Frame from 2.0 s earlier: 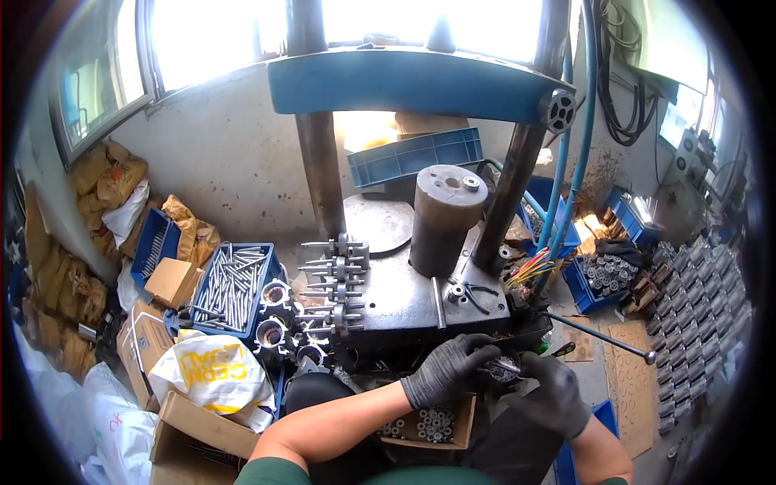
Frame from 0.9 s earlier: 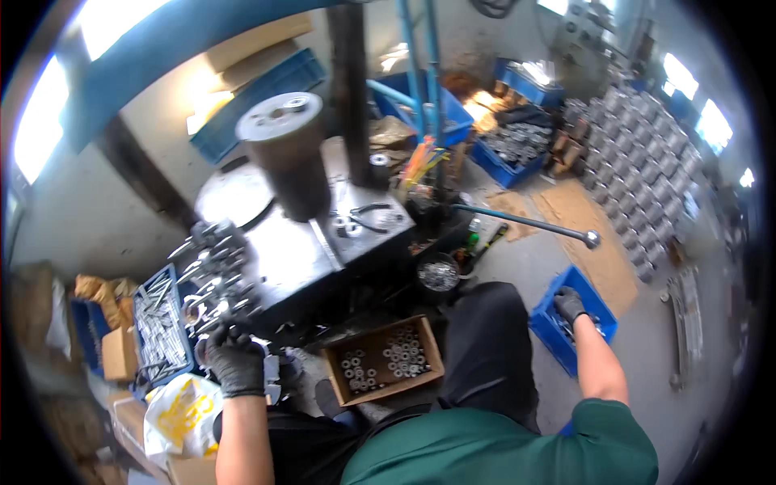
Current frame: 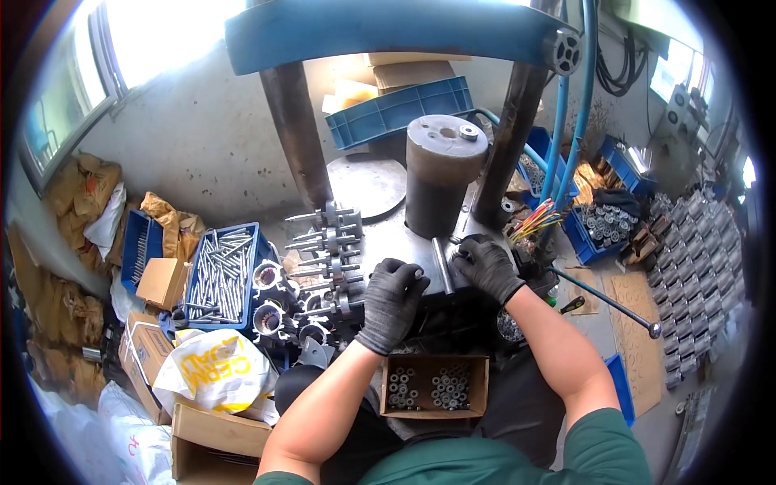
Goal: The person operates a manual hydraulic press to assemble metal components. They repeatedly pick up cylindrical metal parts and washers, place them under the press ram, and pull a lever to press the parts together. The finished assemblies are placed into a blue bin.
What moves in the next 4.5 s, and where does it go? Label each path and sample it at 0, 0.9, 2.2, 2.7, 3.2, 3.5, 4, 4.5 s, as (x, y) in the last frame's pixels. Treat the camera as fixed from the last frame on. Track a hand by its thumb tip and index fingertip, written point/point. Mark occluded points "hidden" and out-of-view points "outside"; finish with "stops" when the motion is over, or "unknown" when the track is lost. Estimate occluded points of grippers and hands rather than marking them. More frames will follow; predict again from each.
steel shaft with gear disc: (415, 279) (402, 264) (477, 112) (472, 102) stops
blue press lever with ball knob: (606, 299) (606, 299) (606, 299) (606, 299) (606, 299) (599, 294) (588, 312) (594, 309)
small metal bushing: (461, 252) (464, 130) (477, 134) hidden hidden hidden hidden hidden
left hand: (423, 280)/(417, 272) (422, 265)/(408, 256) (471, 133)/(452, 100) (467, 115)/(455, 93) (473, 112)/(457, 91) (476, 112)/(458, 87) (472, 112)/(456, 92) (478, 111)/(463, 91)
right hand: (458, 260)/(462, 254) (466, 134)/(472, 126) (451, 325)/(448, 321) (435, 343)/(427, 328) (567, 334)/(568, 320) (618, 342)/(611, 332) (601, 372)/(602, 369) (608, 363)/(602, 357)

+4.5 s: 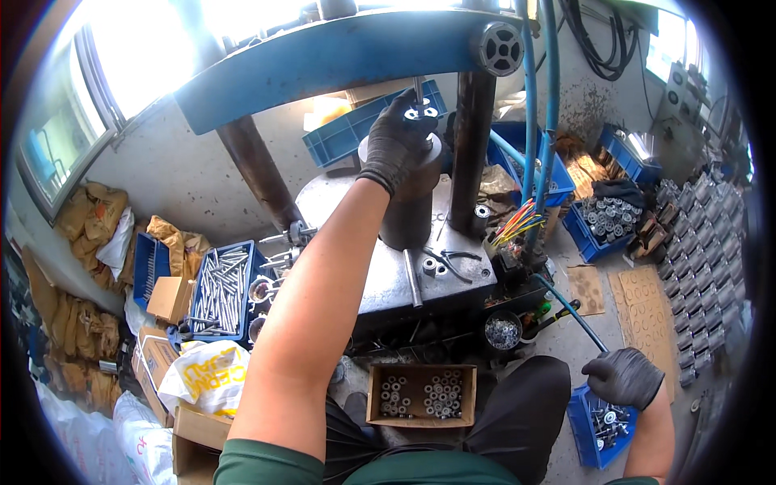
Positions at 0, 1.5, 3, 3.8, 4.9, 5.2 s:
steel shaft with gear disc: (421, 109) (419, 113) (486, 328) hidden hidden hidden
steel shaft with gear disc: (303, 322) (303, 322) (303, 322) (303, 322) (308, 319) (352, 338)
left hand: (435, 117)/(420, 97) (438, 123)/(421, 105) (484, 352)/(479, 313) (366, 311)/(368, 313) (323, 301)/(330, 305) (403, 343)/(394, 328)
right hand: (594, 378)/(589, 370) (596, 374)/(591, 362) (583, 329)/(590, 302) (633, 387)/(636, 387) (438, 275)/(437, 262) (437, 268)/(439, 261)

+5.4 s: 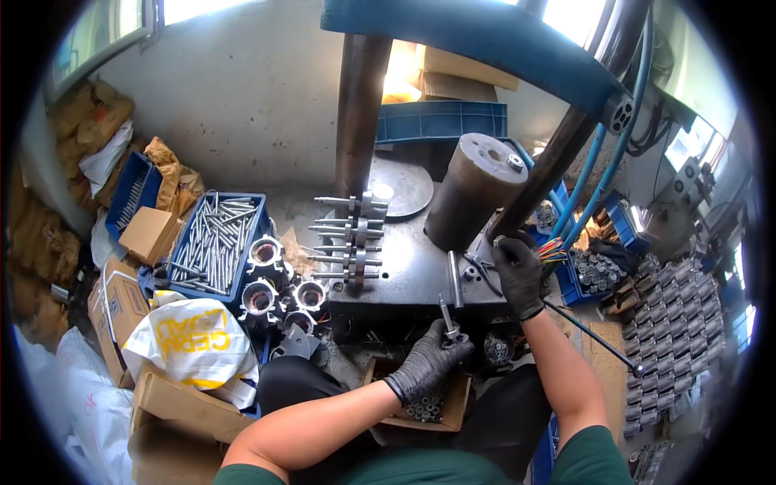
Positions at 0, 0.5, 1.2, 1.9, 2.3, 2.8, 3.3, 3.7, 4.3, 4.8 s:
steel shaft with gear disc: (451, 332) (461, 334) (466, 335) (512, 125) (520, 131) (517, 130) (522, 129) stops
blue press lever with ball knob: (594, 337) (594, 337) (594, 337) (594, 337) (594, 337) (601, 312) (583, 345) stops
small metal bushing: (498, 241) (510, 157) (522, 156) (522, 156) hidden hidden hidden hidden hidden hidden
left hand: (471, 347)/(459, 329) (477, 344)/(466, 323) (463, 346)/(457, 323) (502, 127)/(494, 112) (511, 141)/(507, 120) (512, 144)/(507, 119) (518, 145)/(510, 118) (522, 145)/(516, 121) stops
right hand: (493, 247)/(498, 241) (513, 162)/(516, 158) (505, 282)/(508, 277) (467, 315)/(458, 308) (470, 334)/(460, 319) (597, 348)/(595, 333) (585, 400)/(584, 396) (584, 404)/(585, 402) (593, 394)/(589, 386) (593, 395)/(588, 386)

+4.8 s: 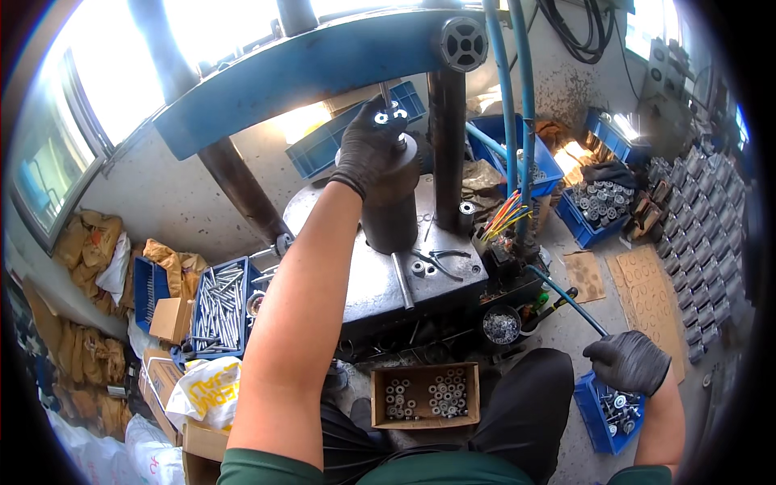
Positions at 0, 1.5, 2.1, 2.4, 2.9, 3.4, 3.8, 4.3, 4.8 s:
steel shaft with gear disc: (389, 112) (388, 112) (390, 113) (389, 113) (390, 113) (413, 208) (461, 366) (578, 362) (617, 397)
blue press lever with ball knob: (572, 304) (570, 301) (571, 302) (570, 299) (583, 236) (584, 244) (593, 294) stops
left hand: (408, 120)/(397, 103) (406, 122)/(393, 106) (405, 122)/(390, 105) (405, 121)/(389, 105) (409, 128)/(400, 106) (432, 230)/(410, 189) (460, 375)/(467, 347) (433, 372)/(438, 339) (346, 303)/(330, 279)
right hand: (600, 364)/(593, 353) (596, 357)/(593, 348) (597, 362)/(593, 355) (601, 348)/(598, 338) (607, 152)/(606, 145) (602, 178)/(610, 174) (531, 384)/(546, 358) (606, 367)/(597, 361) (632, 376)/(629, 373)

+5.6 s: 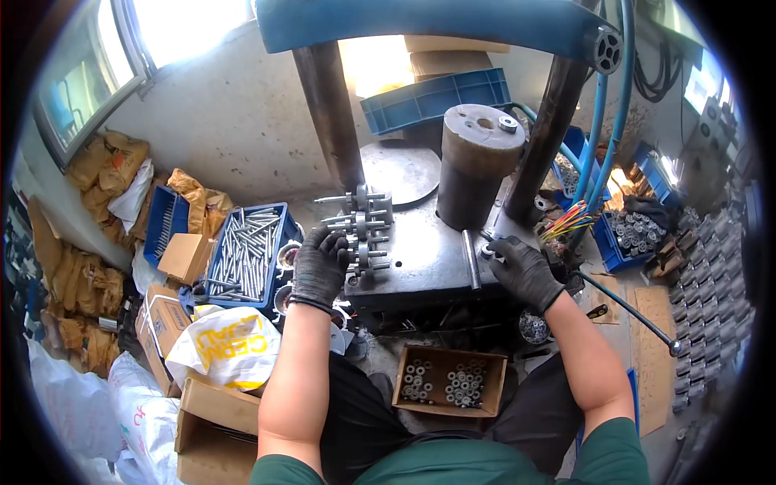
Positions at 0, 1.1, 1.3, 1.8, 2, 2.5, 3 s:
steel shaft with gear disc: (353, 224) (446, 253) (454, 251) (445, 249) (444, 256) (433, 263) (498, 96)
small metal bushing: (489, 251) (520, 175) (508, 122) stops
left hand: (319, 226)/(326, 229) (455, 259)/(446, 244) (459, 257)/(447, 244) (457, 264)/(442, 246) (450, 274)/(442, 244) (445, 279)/(433, 249) (509, 113)/(491, 81)
right hand: (494, 263)/(493, 248) (519, 191)/(522, 182) (515, 128)/(518, 118) (508, 125)/(512, 114) (521, 149)/(524, 133) (487, 317)/(487, 309) (486, 302)/(473, 298)

